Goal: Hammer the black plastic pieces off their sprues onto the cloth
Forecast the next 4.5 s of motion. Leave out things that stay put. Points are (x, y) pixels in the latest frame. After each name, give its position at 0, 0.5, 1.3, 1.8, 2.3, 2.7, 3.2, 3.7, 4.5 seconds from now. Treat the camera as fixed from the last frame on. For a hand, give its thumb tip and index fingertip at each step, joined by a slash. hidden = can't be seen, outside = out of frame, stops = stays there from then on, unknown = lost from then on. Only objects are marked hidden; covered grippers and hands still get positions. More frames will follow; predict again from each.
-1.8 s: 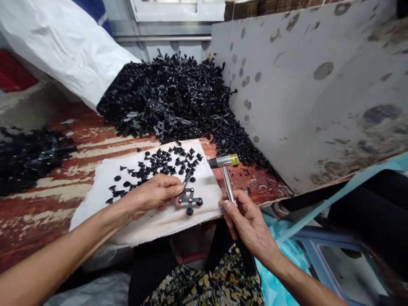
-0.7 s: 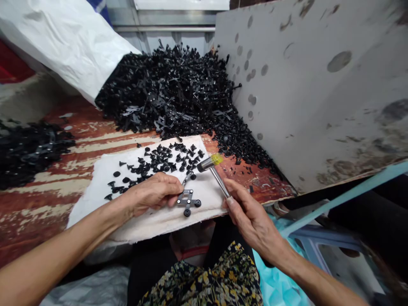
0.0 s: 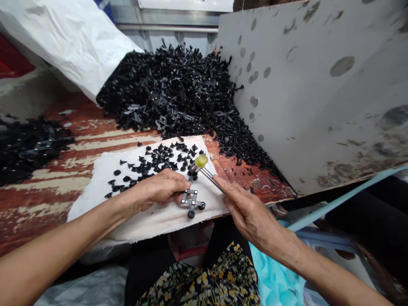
small hammer with yellow tip: (219, 184) (224, 186) (227, 184) (225, 185) (228, 182) (232, 189) (236, 191) (239, 190) (240, 190)
black plastic branched bracket: (190, 199) (188, 198) (187, 197) (187, 198) (198, 215) (200, 200) (170, 196) (169, 190) (171, 189)
left hand: (196, 186)/(182, 195) (192, 186)/(182, 195) (192, 187)/(180, 193) (192, 188)/(179, 194) (208, 204)/(187, 212) (182, 187)/(176, 203) (191, 181)/(179, 191) (197, 181)/(182, 188) (196, 180)/(182, 188)
right hand: (228, 199)/(210, 175) (233, 198)/(215, 172) (234, 196)/(216, 170) (235, 196)/(216, 168) (215, 191)/(214, 185) (216, 186)/(222, 184) (229, 189)/(227, 193) (231, 187)/(232, 192) (231, 187)/(232, 192)

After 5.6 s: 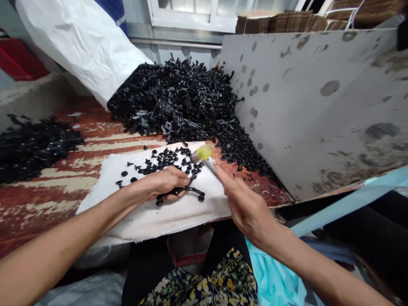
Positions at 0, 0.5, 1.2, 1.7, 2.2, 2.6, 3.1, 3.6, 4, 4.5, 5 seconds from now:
small hammer with yellow tip: (221, 178) (236, 183) (245, 186) stops
left hand: (196, 185)/(184, 189) (194, 184)/(181, 190) (166, 161)/(167, 156) (178, 201)/(183, 187) (156, 213)/(167, 205) (151, 198)/(159, 193) (153, 198)/(157, 197) (152, 186)/(160, 185) (156, 176)/(158, 183) (155, 177)/(156, 180) (163, 168)/(165, 171)
right hand: (230, 193)/(212, 169) (235, 185)/(226, 169) (235, 176)/(238, 170) (237, 178)/(240, 170) (239, 179)/(242, 170) stops

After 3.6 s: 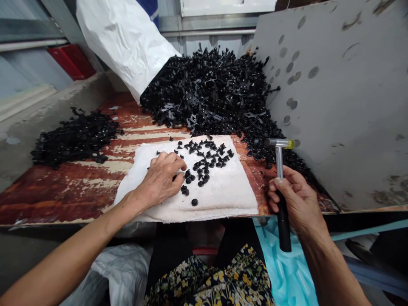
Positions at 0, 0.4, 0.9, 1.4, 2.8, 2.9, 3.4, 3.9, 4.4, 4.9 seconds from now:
left hand: (179, 173)/(186, 174) (183, 165)/(184, 172) (182, 166)/(182, 169) (189, 158)/(190, 162) (196, 157)/(197, 162) (196, 157)/(200, 161) (197, 158)/(200, 164) (197, 168)/(200, 174) (197, 171)/(198, 179) (191, 177)/(202, 181)

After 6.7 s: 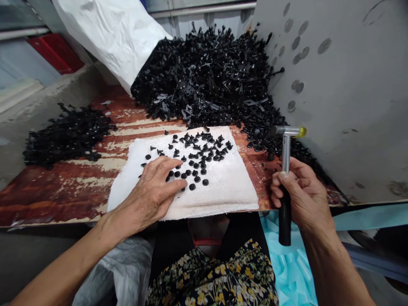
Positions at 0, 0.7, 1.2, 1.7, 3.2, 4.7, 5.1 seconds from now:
small hammer with yellow tip: (286, 175) (285, 176) (289, 175) (289, 174) (295, 248) (232, 244) (231, 241)
black plastic branched bracket: hidden hidden hidden hidden (257, 239) (141, 208) (144, 207)
left hand: (170, 186)/(185, 185) (179, 174)/(188, 176) (193, 161)/(202, 166) (200, 163)/(212, 163) (254, 226)/(252, 229) (151, 196)/(149, 204) (157, 194)/(153, 204)
right hand: (277, 171)/(282, 160) (277, 170)/(282, 159) (280, 170)/(284, 159) (283, 169)/(285, 158) (276, 238)/(268, 231) (216, 235)/(222, 232) (217, 233)/(222, 229)

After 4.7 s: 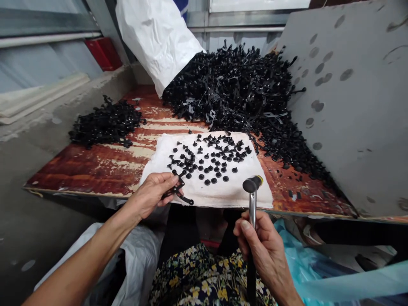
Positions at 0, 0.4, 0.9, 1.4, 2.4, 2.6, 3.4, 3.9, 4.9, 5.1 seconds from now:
small hammer with yellow tip: (252, 228) (251, 226) (252, 227) (252, 227) (247, 229) (246, 228) (234, 199) (215, 178) (217, 178) (218, 183)
right hand: (241, 217)/(241, 219) (241, 216)/(241, 218) (240, 218)/(240, 220) (241, 218)/(241, 220) (237, 222)/(234, 220) (237, 222)/(234, 220) (237, 211)/(228, 181) (228, 195)/(207, 169) (226, 194)/(207, 169) (227, 197)/(210, 171)

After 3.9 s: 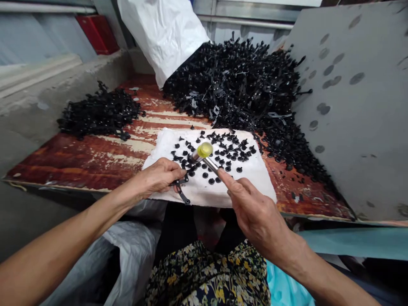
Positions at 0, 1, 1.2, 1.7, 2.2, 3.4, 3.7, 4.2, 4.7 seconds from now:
small hammer with yellow tip: (223, 178) (224, 177) (225, 183) (225, 182) (220, 180) (214, 179) (230, 181) (234, 189) (235, 193)
black plastic branched bracket: (178, 183) (177, 181) (176, 180) (174, 177) (181, 184) (187, 188) stops
left hand: (185, 172)/(180, 181) (188, 174)/(180, 180) (188, 175)/(176, 179) (191, 174)/(176, 177) (185, 173)/(184, 182) (189, 177)/(192, 185) (190, 173)/(188, 185) (193, 174)/(189, 188) (195, 174)/(189, 186)
right hand: (235, 196)/(215, 168) (233, 195)/(214, 168) (234, 197)/(217, 170) (234, 196)/(219, 171) (230, 195)/(213, 171) (235, 193)/(213, 168) (238, 193)/(225, 165) (239, 201)/(230, 175) (239, 204)/(231, 178)

